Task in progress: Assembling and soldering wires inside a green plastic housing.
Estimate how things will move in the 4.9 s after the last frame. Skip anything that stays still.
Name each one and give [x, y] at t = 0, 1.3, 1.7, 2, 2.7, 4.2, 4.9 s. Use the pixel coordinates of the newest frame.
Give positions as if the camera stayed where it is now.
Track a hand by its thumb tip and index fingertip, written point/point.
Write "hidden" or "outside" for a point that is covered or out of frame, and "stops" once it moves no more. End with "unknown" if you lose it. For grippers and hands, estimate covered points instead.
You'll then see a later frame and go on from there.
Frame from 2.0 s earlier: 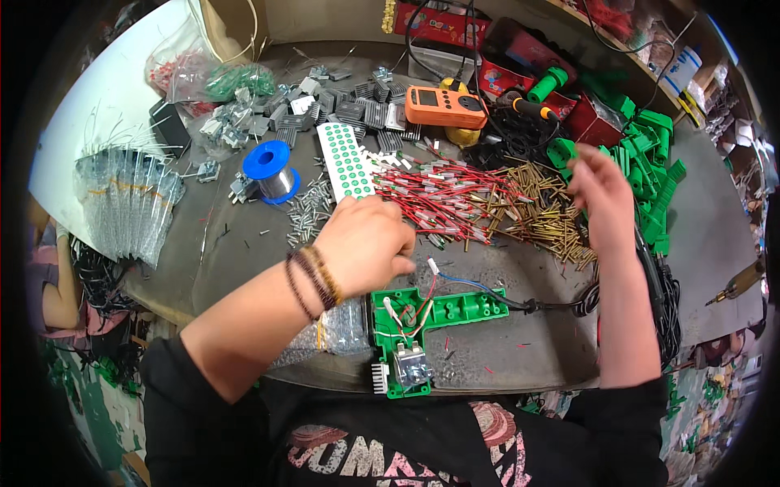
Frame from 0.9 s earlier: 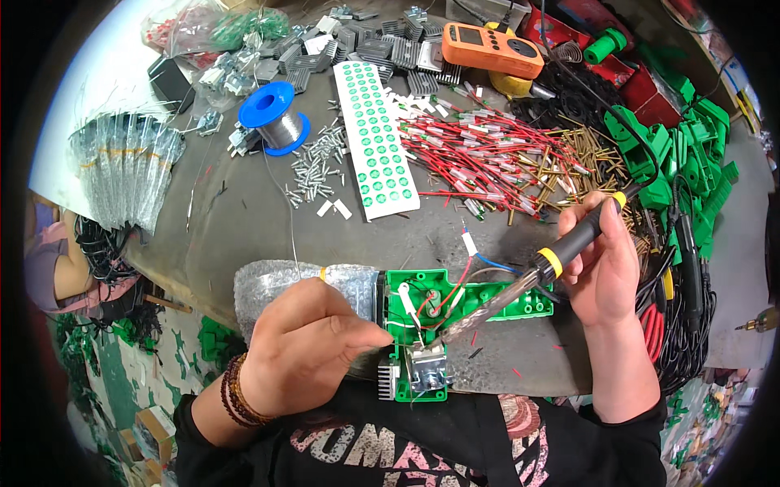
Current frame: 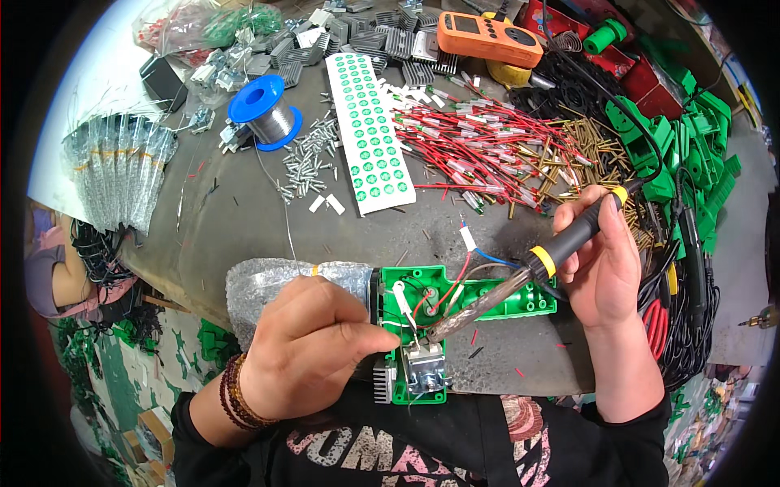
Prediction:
black and yellow soldering iron: [539, 263] [540, 266] [541, 264] [544, 269] [546, 266] [571, 321] [567, 314]
thin solder wire: [289, 231] [256, 210] stops
left hand: [366, 341]/[388, 342] [400, 309]/[407, 292] [407, 319]/[406, 311] [401, 324]/[418, 308] [408, 317]/[433, 307] [405, 323]/[431, 317] [402, 322]/[432, 314]
right hand: [613, 199]/[589, 195] [612, 201]/[586, 194] [617, 201]/[589, 194] [624, 205]/[595, 198] [625, 202]/[596, 195] [648, 292]/[627, 277] [646, 282]/[624, 267]

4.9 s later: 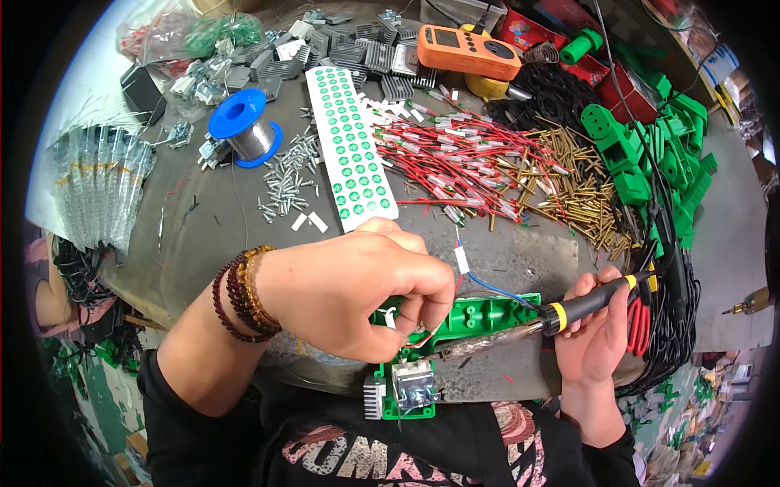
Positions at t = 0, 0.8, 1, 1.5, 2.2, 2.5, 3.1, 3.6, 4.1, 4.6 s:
thin solder wire: [245, 225] [245, 225] [245, 225] [250, 247] [296, 240] [294, 226] [291, 221] [282, 217] [295, 223] [289, 229]
left hand: [392, 337]/[422, 328] [405, 342]/[431, 314] [304, 391]/[300, 353] [337, 358]/[338, 354] [398, 341]/[405, 333] [404, 341]/[411, 328] [401, 341]/[405, 331] [401, 340]/[400, 332] [402, 348]/[404, 341] [450, 266]/[447, 262]

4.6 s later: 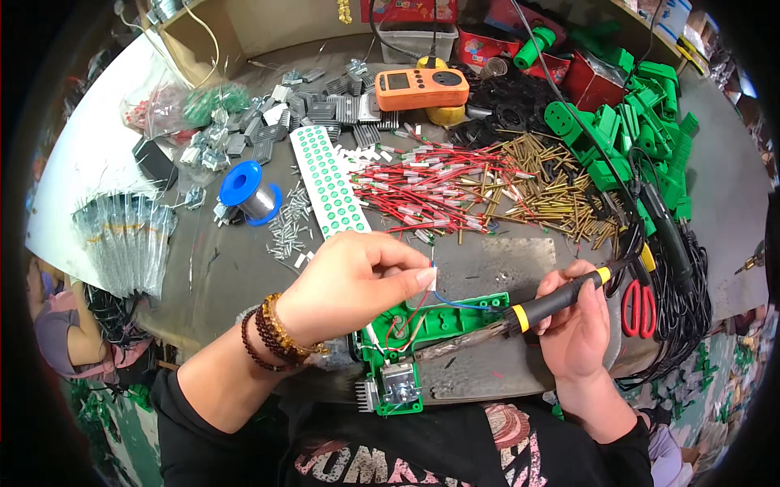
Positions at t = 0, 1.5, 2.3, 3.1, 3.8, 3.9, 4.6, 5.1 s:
black and yellow soldering iron: [518, 319] [529, 317] [538, 318] [539, 73] [513, 69] stops
red and blue wires with white sleeve: [431, 279] [404, 339] [401, 344] [399, 346] [405, 347] stops
left hand: [421, 278]/[422, 276] [403, 343]/[402, 332] [398, 352]/[403, 342] [396, 354]/[399, 344] stops
right hand: [594, 279]/[574, 264] [602, 274]/[579, 262] [608, 275]/[586, 265] [549, 78]/[553, 63] [482, 339]/[468, 325] [483, 346]/[467, 332] [441, 401]/[417, 374] [436, 400]/[416, 372]

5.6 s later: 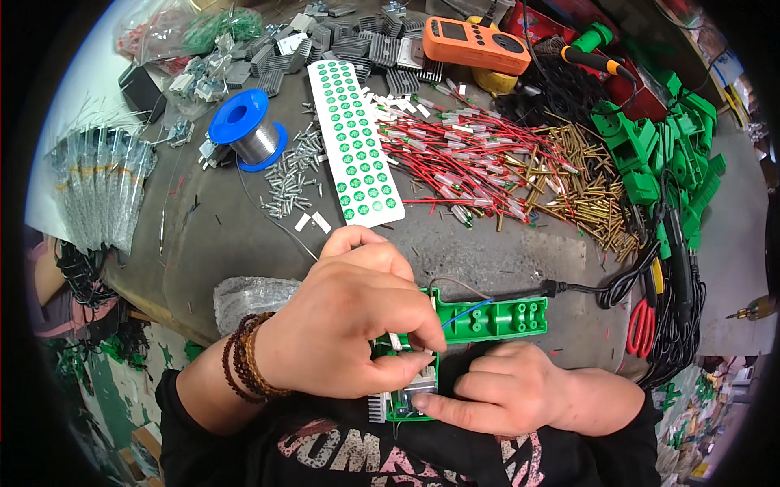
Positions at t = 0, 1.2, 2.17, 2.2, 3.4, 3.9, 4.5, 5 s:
green housing half with wiring: [450, 325] [450, 325] [450, 325] [450, 325] [431, 330] [422, 331] [418, 387] [431, 332]
thin solder wire: [292, 237] [307, 241] [312, 236] [312, 237] [315, 254] [318, 255] [317, 255] [331, 259]
red and blue wires with white sleeve: [430, 354] [429, 350] [431, 335] [432, 335] [422, 351] stops
bubble-wrapped heating plate: [256, 298] [256, 298] hidden hidden [269, 319] stops
left hand: [411, 354]/[422, 349] [418, 365]/[430, 349] [388, 382]/[393, 380] [389, 385]/[394, 382] [399, 436]/[399, 383] [402, 410]/[415, 374] [387, 405]/[415, 380] [389, 405]/[416, 380]
right hand: [457, 399]/[422, 397] [444, 410]/[417, 402] [439, 416]/[435, 408] [439, 416]/[435, 409] [432, 407]/[418, 393] [461, 361]/[457, 343] [406, 318]/[401, 310] [561, 309]/[564, 283]

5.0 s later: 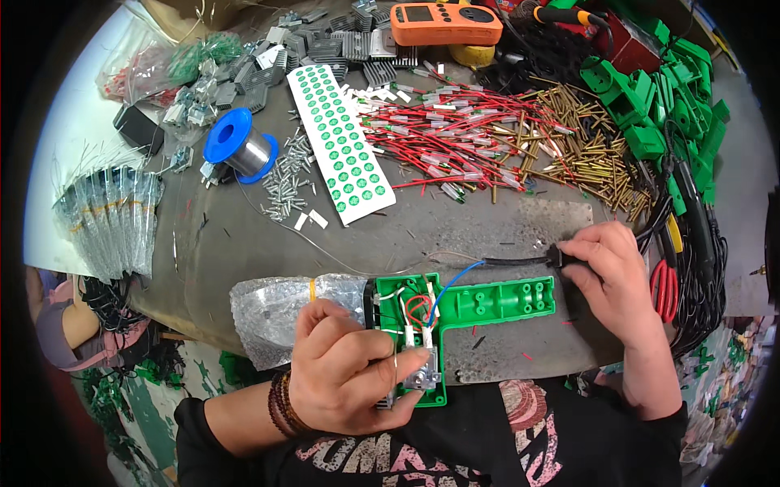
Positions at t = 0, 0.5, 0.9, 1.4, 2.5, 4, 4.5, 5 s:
green housing half with wiring: [433, 312] [435, 310] [438, 307] [416, 317] [437, 326] [430, 321] [439, 317] [430, 317]
green housing cover: hidden hidden hidden hidden hidden [656, 323] [627, 311] [615, 321]
black power cord: [558, 256] [551, 291] [543, 287] [557, 300] stops
thin solder wire: [329, 253] [324, 255] [318, 249] [320, 248] [328, 252] [292, 235] stops
bubble-wrapped heating plate: [283, 314] [282, 314] [276, 313] [276, 319] [281, 307] [260, 322] [267, 325] [272, 318]
left hand: [403, 389]/[422, 361] [397, 387]/[418, 356] [403, 394]/[409, 357] [422, 386]/[414, 357] [428, 373]/[416, 321] [430, 377]/[415, 323] [424, 390]/[437, 330] [421, 392]/[430, 369]
right hand: [573, 276]/[570, 248] [569, 293]/[566, 280] [562, 300]/[555, 281] [463, 326]/[425, 301] [451, 329]/[450, 312] [577, 367]/[594, 256] [546, 332]/[575, 252] [536, 328]/[559, 262]

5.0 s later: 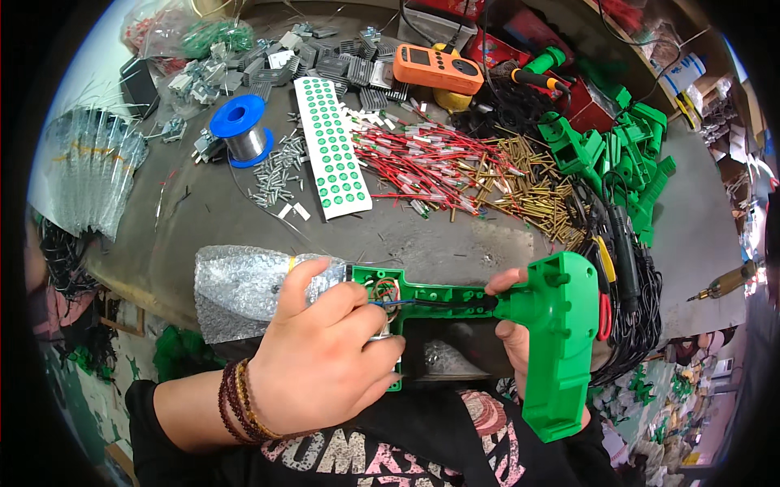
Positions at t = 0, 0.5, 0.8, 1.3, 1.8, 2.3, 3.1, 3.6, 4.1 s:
green housing half with wiring: [400, 304] [362, 344] hidden hidden hidden hidden hidden hidden hidden
green housing cover: [556, 319] [411, 314] [409, 314] [407, 300] [409, 295] [397, 312] [377, 308] [400, 307] [391, 324]
bubble-wrapped heating plate: [256, 287] [246, 289] [247, 280] [241, 283] [242, 285] [236, 280] [223, 272] [234, 274] [230, 273]
left hand: [382, 381]/[394, 356] [381, 359]/[379, 281] [363, 400]/[402, 320] [353, 369]/[372, 338] [359, 358]/[366, 334] [392, 270]/[386, 265] [364, 278]/[372, 264] [398, 301]/[417, 268] [471, 247]/[468, 230]
right hand: [488, 323]/[508, 272] [456, 317]/[439, 275] [458, 318]/[436, 278] [389, 387]/[366, 383] [392, 383]/[365, 382] [357, 436]/[418, 421] [407, 265]/[429, 282] [530, 231]/[534, 221] [542, 222]/[541, 229]

